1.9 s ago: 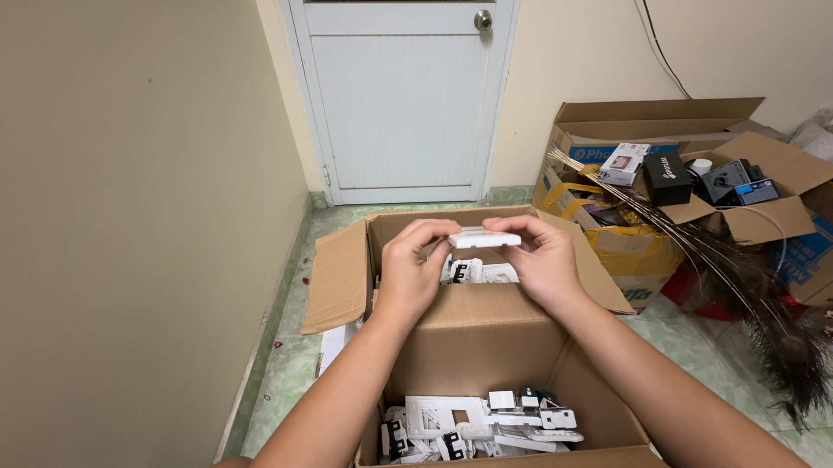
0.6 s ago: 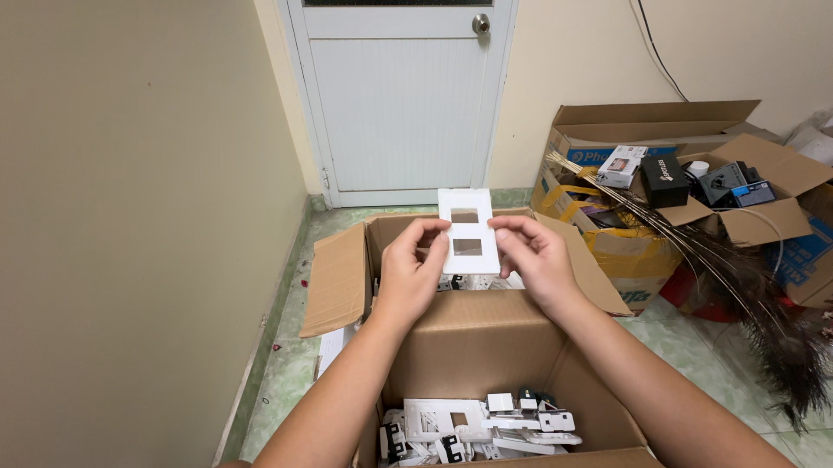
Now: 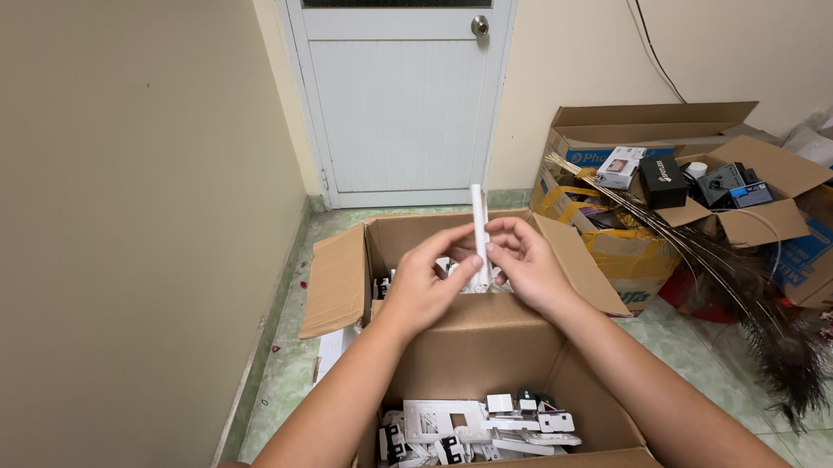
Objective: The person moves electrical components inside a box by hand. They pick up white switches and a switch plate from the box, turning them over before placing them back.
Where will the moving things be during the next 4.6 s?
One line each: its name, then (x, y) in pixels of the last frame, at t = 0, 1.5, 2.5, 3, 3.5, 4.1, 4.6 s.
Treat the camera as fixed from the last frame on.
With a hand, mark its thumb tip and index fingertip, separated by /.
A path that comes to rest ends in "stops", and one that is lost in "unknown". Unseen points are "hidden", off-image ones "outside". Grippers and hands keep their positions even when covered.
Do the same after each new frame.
white two-hole switch plate: (480, 235) (468, 250) (471, 232) (472, 229) (485, 230) (474, 229) (473, 235)
left hand: (479, 259)/(475, 226) (460, 257)/(468, 234) (438, 236)/(448, 225) (447, 240)/(441, 212) (449, 239)/(454, 233) (437, 237)/(451, 219) (431, 238)/(451, 225)
right hand: (486, 248)/(486, 228) (456, 274)/(476, 238) (500, 232)/(493, 219) (487, 242)/(499, 214) (487, 238)/(495, 220) (494, 244)/(489, 217) (504, 234)/(492, 224)

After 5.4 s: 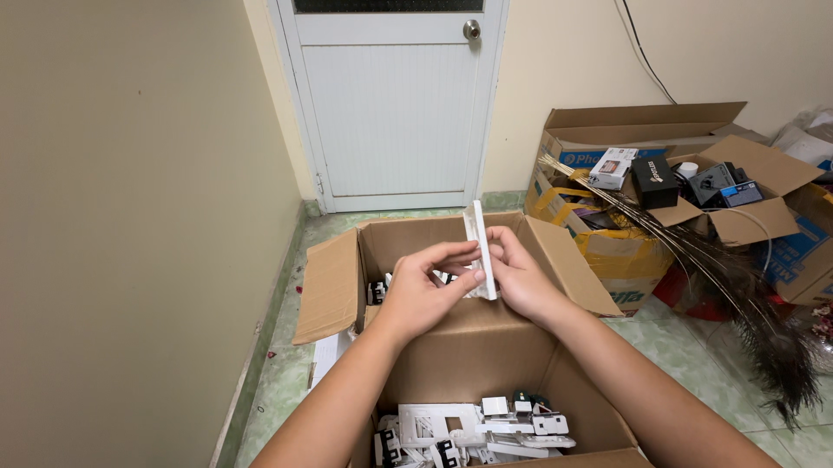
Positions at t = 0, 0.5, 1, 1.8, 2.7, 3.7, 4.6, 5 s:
white two-hole switch plate: (480, 250) (465, 236) (461, 252) (472, 248) (449, 273) hidden hidden hidden
small white and black switch: (446, 454) (446, 454) (446, 454) (446, 454) (446, 454) (446, 454) (422, 410) (462, 255)
left hand: (483, 274)/(482, 243) (443, 249)/(444, 231) (448, 260)/(458, 239) (437, 253)/(446, 242) (415, 238)/(409, 231) (430, 252)/(429, 245) (432, 258)/(435, 255) (440, 253)/(439, 244)
right hand: (482, 253)/(476, 239) (486, 244)/(485, 225) (459, 271)/(466, 244) (499, 237)/(484, 228) (471, 263)/(462, 266) (478, 454)/(442, 437) (448, 422)/(407, 407) (464, 284)/(457, 238)

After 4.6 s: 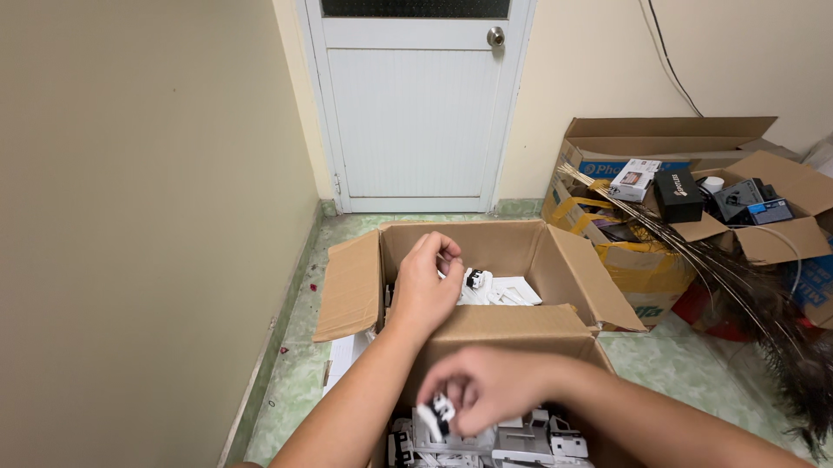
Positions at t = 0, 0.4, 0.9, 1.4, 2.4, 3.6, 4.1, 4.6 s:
small white and black switch: (437, 415) (483, 261) (487, 254) (487, 252) (486, 256) (488, 259) stops
left hand: (452, 263)/(455, 260) (459, 258)/(459, 249) (486, 267)/(479, 238) (482, 264)/(477, 235) (486, 274)/(483, 238) (491, 284)/(482, 239) stops
right hand: (462, 428)/(421, 411) (483, 290)/(477, 244) (483, 282)/(485, 232) (488, 270)/(490, 233) (498, 256)/(483, 245) (490, 260)/(482, 249) (491, 269)/(486, 239) (491, 257)/(480, 255)

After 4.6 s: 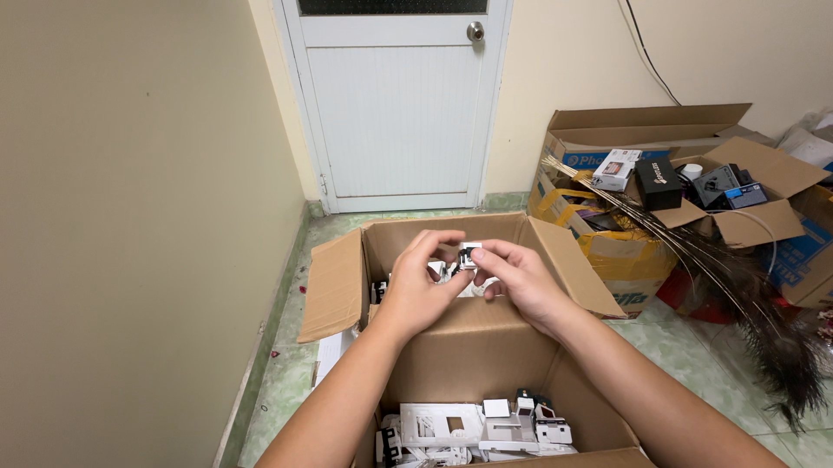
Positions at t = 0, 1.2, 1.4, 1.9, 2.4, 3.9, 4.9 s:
left hand: (468, 276)/(463, 238) (473, 268)/(461, 247) (463, 262)/(458, 241) (456, 258)/(456, 240) (471, 267)/(458, 242) (459, 255)/(466, 254) (469, 278)/(464, 250)
right hand: (473, 251)/(464, 249) (467, 281)/(468, 244) (468, 283)/(470, 239) (469, 280)/(472, 237) (463, 280)/(467, 239) (465, 289)/(466, 242) (469, 285)/(469, 246)

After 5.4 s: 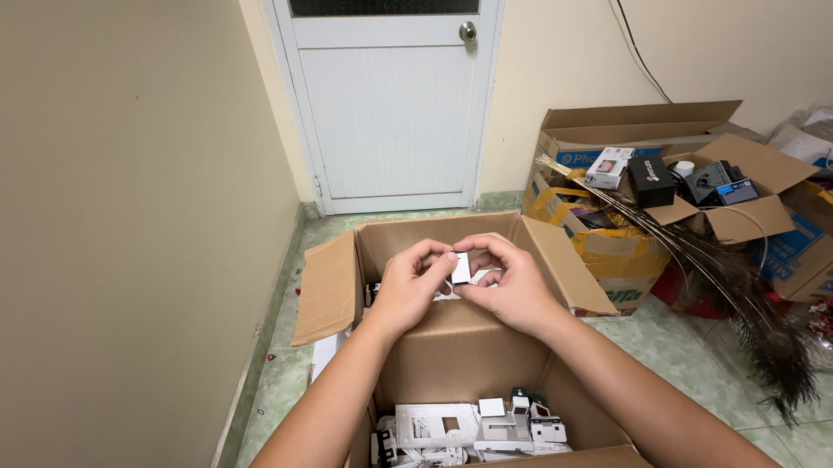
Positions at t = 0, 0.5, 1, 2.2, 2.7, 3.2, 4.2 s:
white two-hole switch plate: (436, 424) (436, 424) (436, 424) (443, 407) (467, 249) (455, 240) (459, 233)
left hand: (454, 258)/(459, 257) (457, 264)/(450, 245) (433, 249)/(434, 241) (440, 262)/(447, 259) (465, 264)/(466, 261) (438, 250)/(440, 230) (438, 246)/(428, 220)
right hand: (460, 289)/(458, 249) (463, 283)/(467, 241) (461, 276)/(461, 240) (434, 414)/(419, 392) (474, 218)/(477, 195) (473, 245)/(475, 222) (477, 239)/(486, 215)

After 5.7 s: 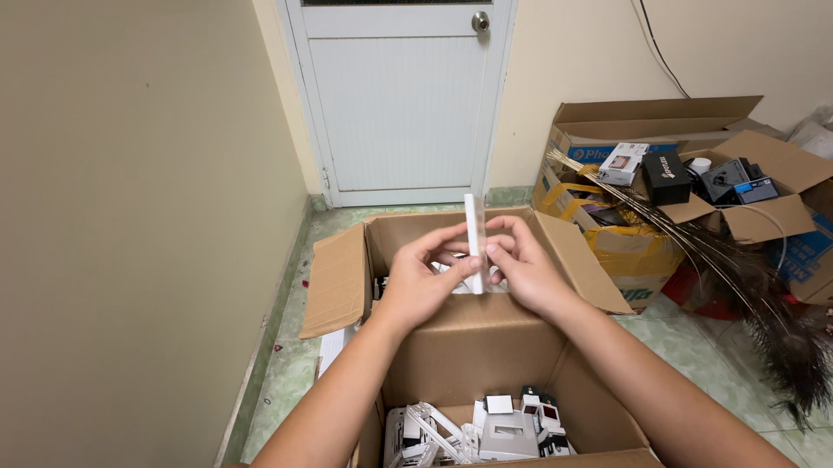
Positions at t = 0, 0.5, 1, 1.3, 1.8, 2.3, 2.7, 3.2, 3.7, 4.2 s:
left hand: (482, 262)/(471, 223) (463, 252)/(458, 222) (445, 244)/(448, 219) (457, 256)/(470, 232) (448, 241)/(450, 231) (447, 247)/(444, 209) (449, 242)/(447, 219) (450, 241)/(451, 220) (432, 231)/(447, 222) (441, 243)/(435, 214)
right hand: (489, 248)/(487, 227) (492, 241)/(495, 220) (485, 243)/(487, 224) (460, 278)/(468, 252) (494, 233)/(493, 226) (487, 246)/(492, 223) (483, 245)/(494, 217) (486, 243)/(497, 224) (489, 243)/(487, 216) (482, 249)/(486, 228)

